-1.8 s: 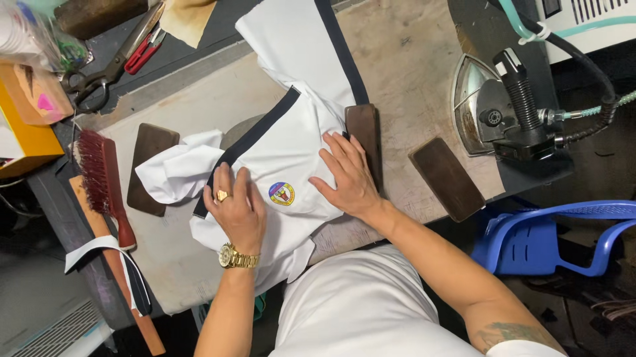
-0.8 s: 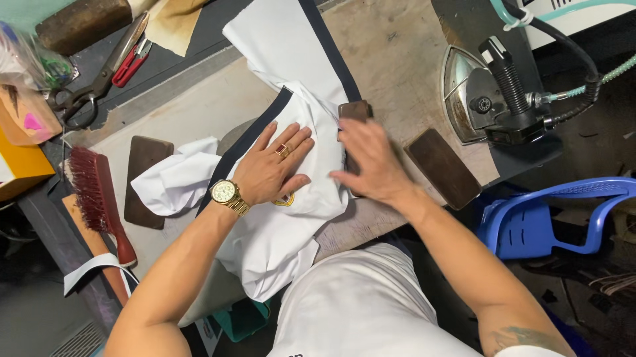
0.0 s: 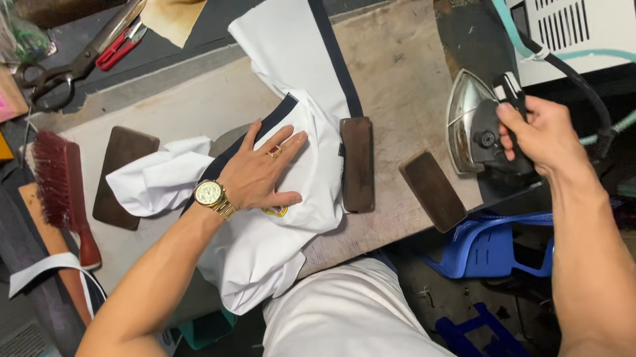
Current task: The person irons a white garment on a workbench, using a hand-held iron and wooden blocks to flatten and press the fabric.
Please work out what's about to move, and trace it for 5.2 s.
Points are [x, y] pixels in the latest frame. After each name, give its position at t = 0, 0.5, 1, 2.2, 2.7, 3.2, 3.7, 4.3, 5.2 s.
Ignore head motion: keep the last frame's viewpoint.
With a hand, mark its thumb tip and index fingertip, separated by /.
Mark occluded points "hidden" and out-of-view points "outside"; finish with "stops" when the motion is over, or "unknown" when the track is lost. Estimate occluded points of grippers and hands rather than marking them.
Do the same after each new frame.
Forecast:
white garment with navy trim: [288, 174] [286, 179] [281, 178] [293, 178] [283, 177] [290, 163] [288, 167] [280, 185] [290, 179]
steam iron: [489, 131] [360, 169] [349, 170] [474, 119] stops
long thick wooden block: [357, 165] [357, 165] [357, 165] [357, 165] [357, 165] [357, 165] [369, 128] [401, 75] [401, 75]
flat dark wooden block: [432, 190] [432, 190] hidden [425, 181] [336, 175] [443, 202] [441, 190] stops
left hand: [301, 198]/[303, 136] [303, 197]/[304, 137] [302, 198]/[302, 139] [303, 201]/[304, 137] [300, 213]/[296, 129] [255, 155]/[234, 138] [255, 177]/[242, 189] [227, 164]/[219, 165] [279, 224]/[278, 204]
right hand: [497, 107]/[500, 119] [354, 184]/[367, 165] [347, 200]/[363, 174] [403, 176]/[422, 158] [304, 183]/[305, 162] [381, 179]/[387, 164] [358, 146]/[355, 122] [348, 180]/[349, 158] [351, 139]/[353, 126]

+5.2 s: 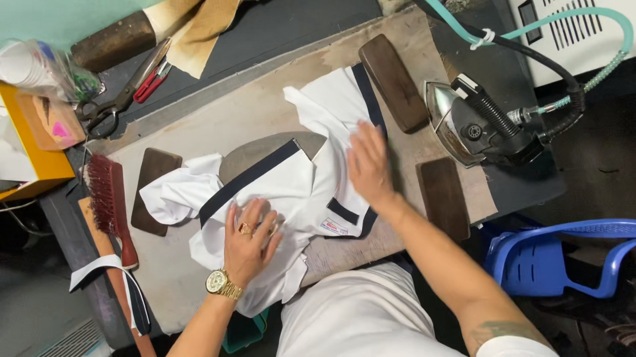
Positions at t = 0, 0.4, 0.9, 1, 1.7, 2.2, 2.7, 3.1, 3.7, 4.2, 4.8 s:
white garment with navy trim: [288, 188] [289, 196] [282, 205] [276, 208] [287, 201] [298, 211] [301, 211] [306, 210] [296, 215] [299, 222] [297, 222]
long thick wooden block: [394, 83] [380, 82] [348, 177] stops
left hand: [279, 231]/[276, 212] [267, 172]/[267, 157] [260, 176]/[252, 181] [257, 181]/[250, 187] [283, 205]/[285, 200] [292, 203]/[298, 176] [293, 198]/[308, 179] [291, 198]/[305, 176] [282, 197]/[291, 170] [298, 203]/[303, 177] [291, 206]/[302, 178]
right hand: [347, 149]/[348, 136] [360, 100]/[380, 67] [328, 186]/[335, 176] [301, 193]/[301, 187] [303, 197]/[308, 187] [476, 143]/[495, 120] [488, 155]/[491, 133] [490, 144]/[493, 109] [304, 196]/[305, 174] [394, 141]/[406, 120] [469, 123]/[481, 94]

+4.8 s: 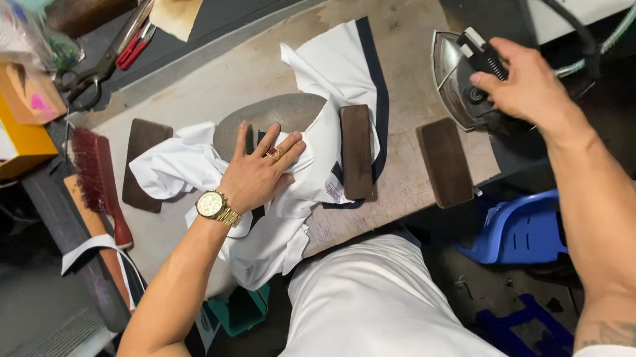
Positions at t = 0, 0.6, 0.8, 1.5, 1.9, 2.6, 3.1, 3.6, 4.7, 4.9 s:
white garment with navy trim: [298, 188] [284, 198] [282, 199] [288, 187] [290, 192] [272, 202] [284, 193] [296, 185] [298, 187] [298, 181]
steam iron: [479, 85] [354, 202] [342, 181] [349, 151] [352, 159] [324, 199] [333, 145] [344, 140] [321, 132] [383, 106]
left hand: [291, 173]/[303, 141] [287, 173]/[298, 140] [285, 173]/[295, 137] [283, 173]/[287, 138] [283, 175]/[286, 140] [277, 174]/[284, 138] [278, 173]/[284, 140] [281, 171]/[290, 146] stops
right hand: [477, 76]/[490, 46] [347, 186]/[364, 183] [332, 168]/[358, 169] [342, 140]/[369, 137] [338, 144]/[363, 148] [324, 186]/[347, 197] [326, 129]/[358, 130] [340, 134]/[361, 122] [305, 124]/[335, 109] [355, 89]/[390, 81]

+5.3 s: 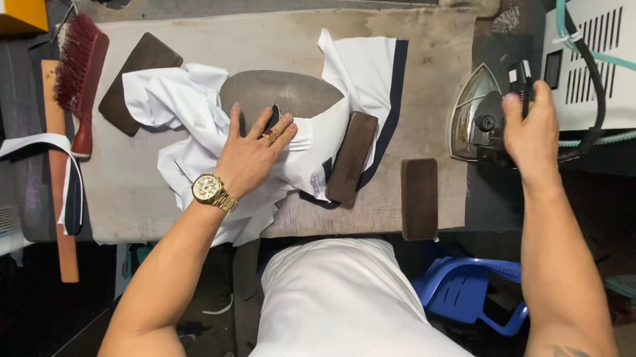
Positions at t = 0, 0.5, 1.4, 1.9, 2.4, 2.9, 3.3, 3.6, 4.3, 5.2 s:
white garment with navy trim: [283, 159] [279, 159] [270, 162] [270, 162] [268, 172] [268, 114] [264, 127] [280, 127] [277, 31] [295, 130]
long thick wooden block: [351, 158] [351, 158] [352, 153] [349, 192] [129, 210] [128, 207] stops
flat dark wooden block: [419, 199] [417, 192] [417, 184] [416, 194] stops
left hand: [267, 148]/[294, 126] [269, 150]/[292, 124] [358, 190]/[349, 162] [346, 212]/[335, 167] [175, 207]/[158, 190] [165, 29]/[166, 23] [285, 192]/[293, 189] [220, 155]/[235, 160] [182, 37]/[178, 46] [232, 76]/[225, 93]
right hand: [510, 97]/[536, 81] [402, 188]/[423, 174] [403, 173]/[412, 157] [387, 148]/[403, 136] [287, 124]/[294, 124] [379, 29]/[385, 50] [348, 163]/[335, 180] [406, 142]/[398, 136] [426, 112]/[422, 123] [366, 214]/[357, 221]

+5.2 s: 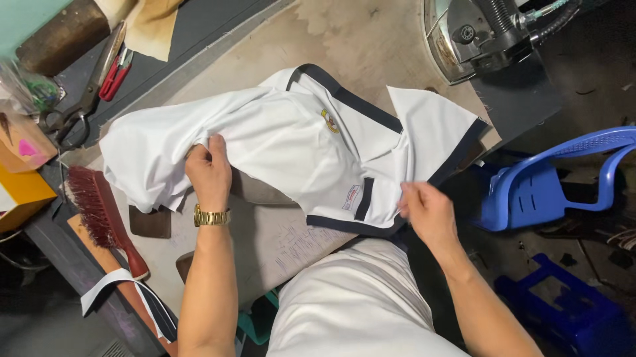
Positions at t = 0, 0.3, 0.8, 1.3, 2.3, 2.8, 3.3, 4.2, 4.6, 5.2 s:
white garment with navy trim: [293, 149] [287, 146] [301, 141] [299, 142] [294, 141] [294, 141] [294, 141] [294, 141] [294, 141] [271, 125]
steam iron: [475, 35] [475, 35] [475, 35] [475, 35] [475, 35] [447, 18] [330, 118] [444, 19] stops
long thick wooden block: [186, 266] [186, 266] [186, 266] [186, 266] [203, 287] [201, 220] [261, 164] [220, 232] [220, 252] [220, 252]
left hand: [214, 139]/[217, 157] [209, 112]/[208, 133] [310, 126]/[286, 96] [293, 132]/[261, 107] [209, 287]/[179, 292] [220, 235]/[193, 231] [275, 186]/[256, 170] [237, 237]/[211, 232] [254, 205]/[251, 199] [168, 143]/[176, 125]
right hand: [400, 186]/[396, 196] [322, 110]/[318, 93] [322, 114]/[313, 88] [320, 122]/[309, 84] [489, 60]/[485, 43] outside [318, 111]/[331, 100] outside [434, 46]/[443, 22] [313, 22]/[332, 39]

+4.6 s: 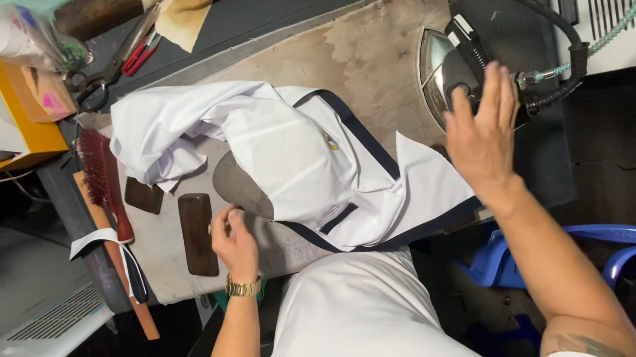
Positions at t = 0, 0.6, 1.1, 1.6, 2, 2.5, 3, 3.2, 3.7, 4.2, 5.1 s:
white garment with navy trim: [288, 164] [262, 148] [242, 157] [286, 190] [279, 229] [384, 321] outside outside outside outside outside
left hand: [232, 214]/[233, 206] [159, 147]/[172, 129] [142, 197]/[140, 168] [268, 259]/[269, 264] [334, 255]/[358, 182] [383, 282]/[377, 290] [485, 345]/[455, 347] outside outside outside outside
right hand: [446, 110]/[458, 92] [321, 64]/[338, 83] [287, 49]/[325, 68] [377, 159]/[382, 172] [358, 231]/[369, 243] outside outside outside outside outside outside

